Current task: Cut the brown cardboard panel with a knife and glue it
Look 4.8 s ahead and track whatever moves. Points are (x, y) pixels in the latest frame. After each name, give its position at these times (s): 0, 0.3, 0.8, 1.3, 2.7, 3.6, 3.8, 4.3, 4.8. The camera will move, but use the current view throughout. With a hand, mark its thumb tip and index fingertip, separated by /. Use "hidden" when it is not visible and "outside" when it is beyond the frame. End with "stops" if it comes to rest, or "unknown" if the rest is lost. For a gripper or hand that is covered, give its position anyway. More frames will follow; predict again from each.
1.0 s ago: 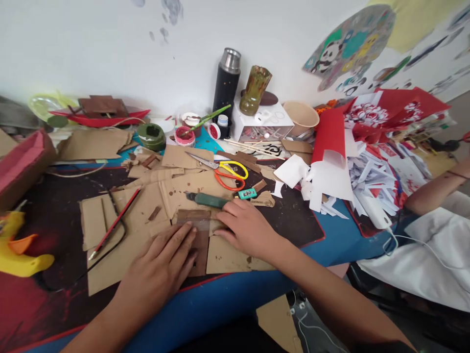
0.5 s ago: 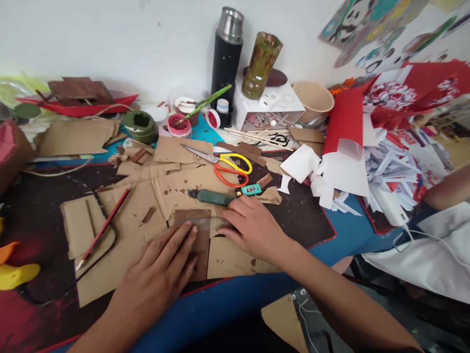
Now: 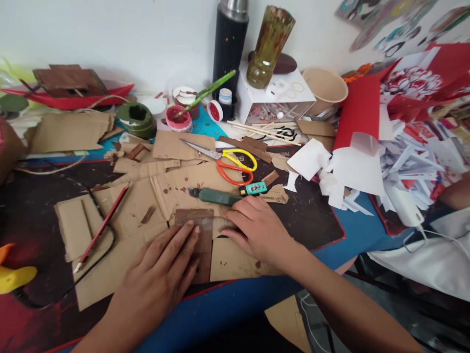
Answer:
green utility knife: (216, 196) (216, 196) (216, 196) (216, 196) (216, 196) (221, 186) (218, 193) (222, 215) (216, 218)
right hand: (220, 231)/(223, 218) (220, 230)/(224, 220) (221, 230)/(223, 219) (220, 230)/(223, 219) (224, 206)/(220, 193) (230, 200)/(222, 191) (228, 202)/(218, 200) (229, 223)/(217, 210) (222, 223)/(216, 210)

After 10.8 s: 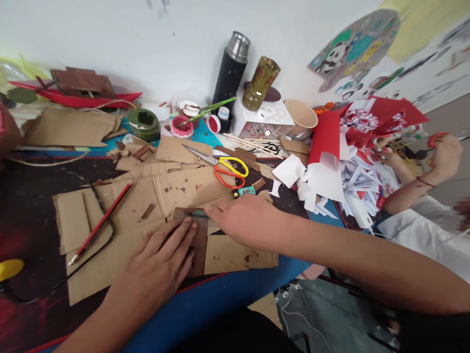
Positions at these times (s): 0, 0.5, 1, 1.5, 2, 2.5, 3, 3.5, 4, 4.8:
right hand: (226, 213)/(208, 206) (222, 215)/(208, 210) (232, 213)/(215, 209) (236, 213)/(216, 206) (233, 215)/(214, 206) (234, 216)/(215, 206) (232, 217)/(214, 206) (229, 214)/(209, 208) (233, 213)/(214, 206) (225, 213)/(209, 208)

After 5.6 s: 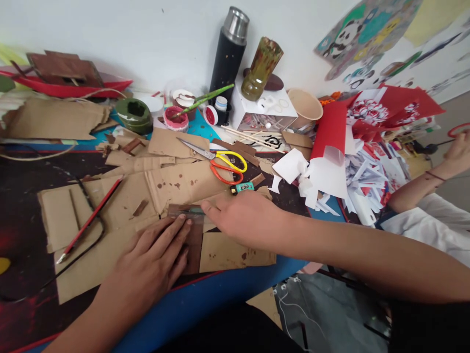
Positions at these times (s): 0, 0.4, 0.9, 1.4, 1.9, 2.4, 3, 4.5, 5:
right hand: (225, 211)/(204, 202) (230, 207)/(208, 201) (226, 209)/(206, 202) (221, 210)/(208, 207) (226, 208)/(208, 202) (219, 211)/(204, 205) (225, 209)/(205, 202) (227, 209)/(213, 205) (214, 214)/(207, 217)

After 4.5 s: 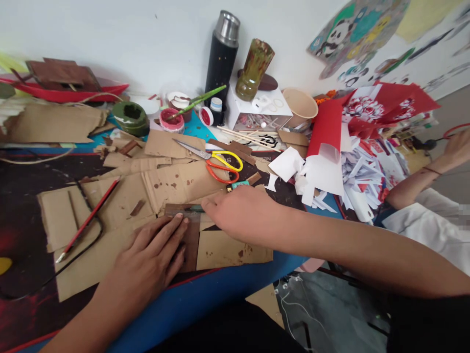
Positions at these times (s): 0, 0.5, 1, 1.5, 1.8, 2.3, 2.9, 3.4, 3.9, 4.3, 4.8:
green utility knife: (201, 208) (190, 210) (202, 208) (206, 208) (206, 209) (202, 209) (194, 209) (199, 207) (195, 208) (190, 209) (194, 207)
right hand: (223, 207)/(210, 204) (210, 213)/(204, 216) (226, 207)/(211, 205) (228, 208)/(217, 207) (227, 208)/(216, 206) (225, 207)/(211, 204) (215, 209)/(206, 208) (222, 207)/(204, 202) (217, 207)/(202, 203) (210, 210)/(201, 209) (217, 207)/(204, 205)

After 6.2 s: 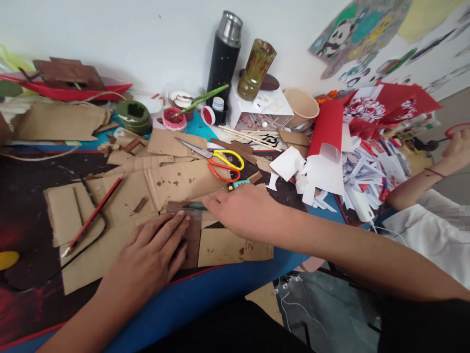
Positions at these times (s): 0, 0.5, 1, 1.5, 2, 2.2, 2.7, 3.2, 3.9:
right hand: (224, 204)/(209, 201) (223, 205)/(206, 201) (222, 205)/(206, 201) (218, 206)/(204, 203) (223, 203)/(207, 198) (228, 203)/(215, 201) (228, 206)/(219, 205) (225, 206)/(215, 207) (222, 207)/(214, 204)

